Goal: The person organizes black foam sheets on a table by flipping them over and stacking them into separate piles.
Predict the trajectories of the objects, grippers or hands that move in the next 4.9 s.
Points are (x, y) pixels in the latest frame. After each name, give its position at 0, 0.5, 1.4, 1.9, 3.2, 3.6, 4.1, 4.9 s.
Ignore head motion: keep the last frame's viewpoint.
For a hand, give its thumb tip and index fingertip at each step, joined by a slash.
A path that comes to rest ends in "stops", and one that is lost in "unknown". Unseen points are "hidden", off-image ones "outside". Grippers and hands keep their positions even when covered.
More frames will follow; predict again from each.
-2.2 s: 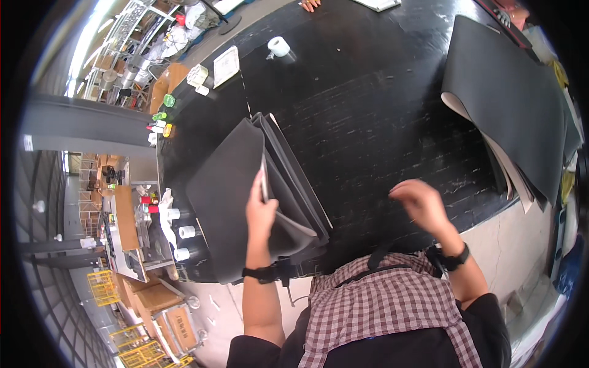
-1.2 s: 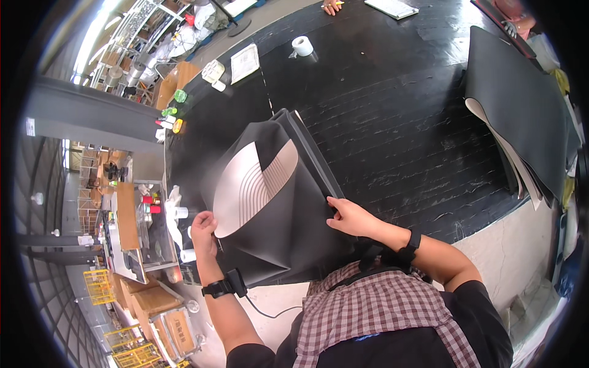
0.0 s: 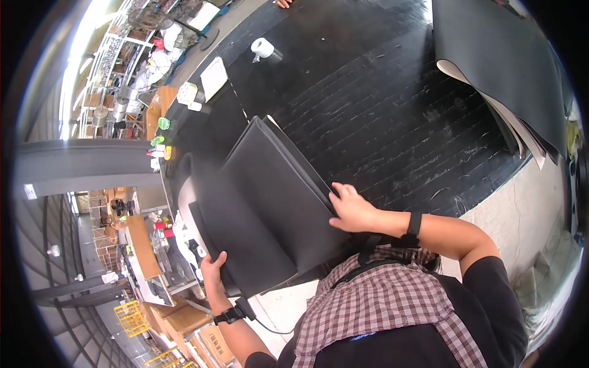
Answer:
folded black foam sheet: (225, 225) (226, 223) (243, 203) (254, 207) (507, 22) (510, 53) (504, 52) (504, 52)
stack of black foam sheets: (281, 189) (281, 189) (281, 189) (281, 189) (281, 189) (281, 189) (267, 207) (258, 216)
left hand: (225, 249)/(222, 246) (228, 252)/(218, 250) (260, 239)/(243, 225) (272, 267)/(276, 256) (406, 123)/(406, 106) (316, 202)/(317, 187) (228, 230)/(230, 221) (182, 201)/(190, 189)
right hand: (331, 219)/(329, 191) (289, 275)/(257, 253) (291, 258)/(287, 261) (278, 213)/(289, 206) unknown

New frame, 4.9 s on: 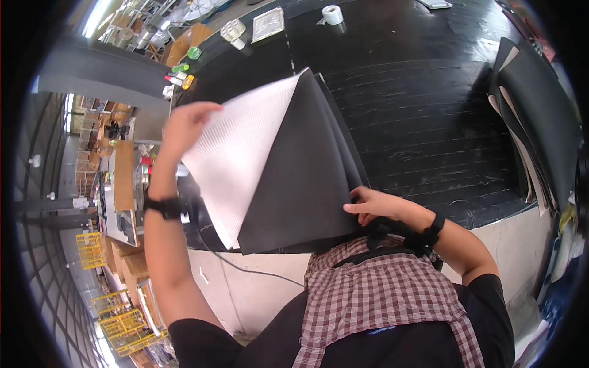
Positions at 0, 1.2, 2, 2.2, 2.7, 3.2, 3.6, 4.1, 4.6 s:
stack of black foam sheets: (281, 166) (284, 150) (284, 153) (279, 156) (281, 154) (285, 158) (278, 167) stops
left hand: (201, 122)/(217, 111) (265, 195)/(268, 198) (267, 195)/(273, 192) (269, 195)/(274, 191) (270, 195)/(273, 191) (267, 191)/(273, 191) (223, 175)/(227, 179) (224, 163)/(224, 173) (295, 183)/(297, 164)
right hand: (344, 207)/(351, 192) (287, 221)/(267, 219) (302, 185)/(293, 161) (306, 184)/(296, 161) (331, 168)/(326, 148) (353, 179)/(352, 180) (327, 167)/(331, 179) (324, 153)/(328, 165) (344, 134)/(328, 151)

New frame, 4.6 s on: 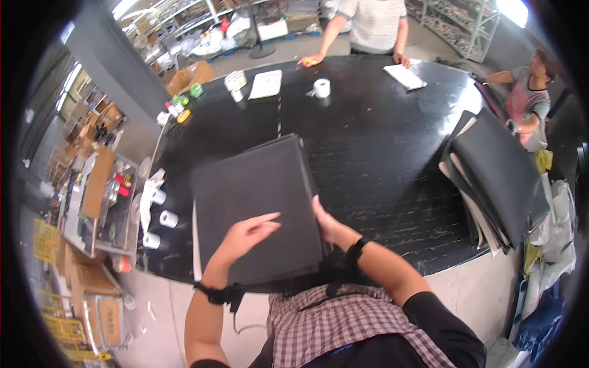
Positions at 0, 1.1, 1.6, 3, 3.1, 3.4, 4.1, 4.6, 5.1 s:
stack of black foam sheets: (256, 207) (256, 209) (255, 211) (254, 201) (259, 201) (258, 203) (264, 218) stops
left hand: (264, 227)/(268, 212) (202, 245)/(204, 244) (203, 252)/(202, 245) (208, 247)/(201, 246) (220, 247)/(213, 241) (305, 237)/(302, 230) (230, 250)/(223, 246) (214, 258)/(212, 257) (208, 261)/(205, 257)
right hand: (310, 193)/(293, 208) (299, 206)/(293, 216) (300, 205)/(294, 215) (300, 206)/(291, 215) (296, 208)/(289, 217) (314, 206)/(308, 214) (309, 212)/(311, 214) stops

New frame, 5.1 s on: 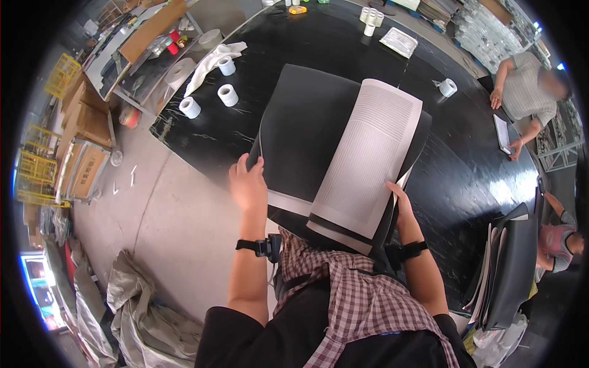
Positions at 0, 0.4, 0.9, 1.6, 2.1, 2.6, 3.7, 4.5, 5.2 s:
stack of black foam sheets: (342, 156) (328, 151) (337, 150) (338, 146) (341, 148) (369, 144) (373, 150) (389, 157) (385, 154)
left hand: (258, 164)/(256, 158) (362, 204)/(367, 198) (246, 162)/(239, 162) (350, 224)/(361, 214) (241, 173)/(236, 159) (346, 236)/(358, 194) (299, 222)/(314, 189) (244, 159)/(244, 148) (330, 138)/(327, 147)
right hand: (388, 180)/(381, 181) (389, 181)/(379, 181) (388, 182)/(381, 184) (391, 186)/(380, 186) (386, 182)/(377, 184) (397, 165)/(372, 165) (370, 171)/(384, 176) (342, 180)/(357, 151) (331, 179)/(334, 155)

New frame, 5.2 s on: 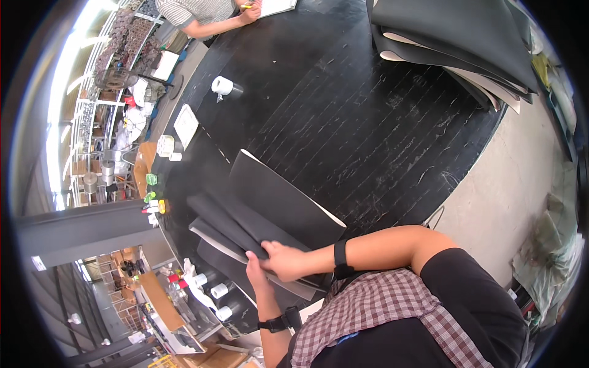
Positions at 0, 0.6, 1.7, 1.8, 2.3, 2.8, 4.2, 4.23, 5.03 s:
folded black foam sheet: (456, 28) (456, 28) (456, 28) (456, 28) (456, 14) (457, 15) (448, 30) (449, 33) (425, 34)
stack of black foam sheets: (258, 230) (267, 215) stops
bundle of folded black foam sheets: (442, 57) (442, 57) (442, 57) (442, 57) (442, 57) (442, 57) (456, 93) (456, 93) (497, 29)
left hand: (251, 250)/(262, 247) (287, 241)/(274, 217) (346, 200)/(348, 191) (372, 177)/(376, 169) (454, 15)/(445, 5) (465, 71)/(468, 52) (376, 16)/(360, 36) (378, 18)/(362, 36) (354, 52)/(346, 59)
right hand: (280, 264)/(263, 255) (320, 193)/(315, 195) (486, 148)/(480, 143) (498, 127)/(491, 122) (538, 100)/(528, 95) (529, 57)/(511, 57) (500, 28)/(491, 31) (499, 29)/(492, 32) (482, 28)/(480, 21)

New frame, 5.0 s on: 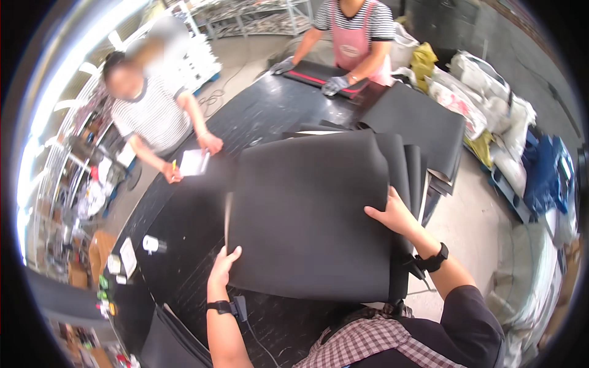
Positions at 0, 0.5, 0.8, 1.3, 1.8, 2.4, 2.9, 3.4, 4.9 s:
folded black foam sheet: (308, 216) (309, 216) (314, 213) (316, 206) (340, 207) (340, 207) (354, 199) (378, 176) (327, 217)
bundle of folded black foam sheets: (400, 184) (388, 203) (410, 176) (390, 221) (422, 238) (421, 237) (367, 263) (362, 218) (360, 279)
left hand: (238, 244)/(237, 242) (229, 229)/(230, 233) (231, 224)/(229, 226) (236, 215)/(231, 211) (269, 191)/(248, 188) (258, 208)/(247, 207) (251, 201)/(260, 193) (253, 159)/(272, 147) (231, 229)/(249, 230)
right hand: (368, 207)/(374, 189) (349, 221)/(337, 199) (380, 213)/(392, 197) (377, 192)/(384, 178) (421, 201)/(422, 194) (423, 201)/(422, 188) (433, 226)/(439, 205) (443, 221)/(414, 236) (423, 231)/(407, 233)

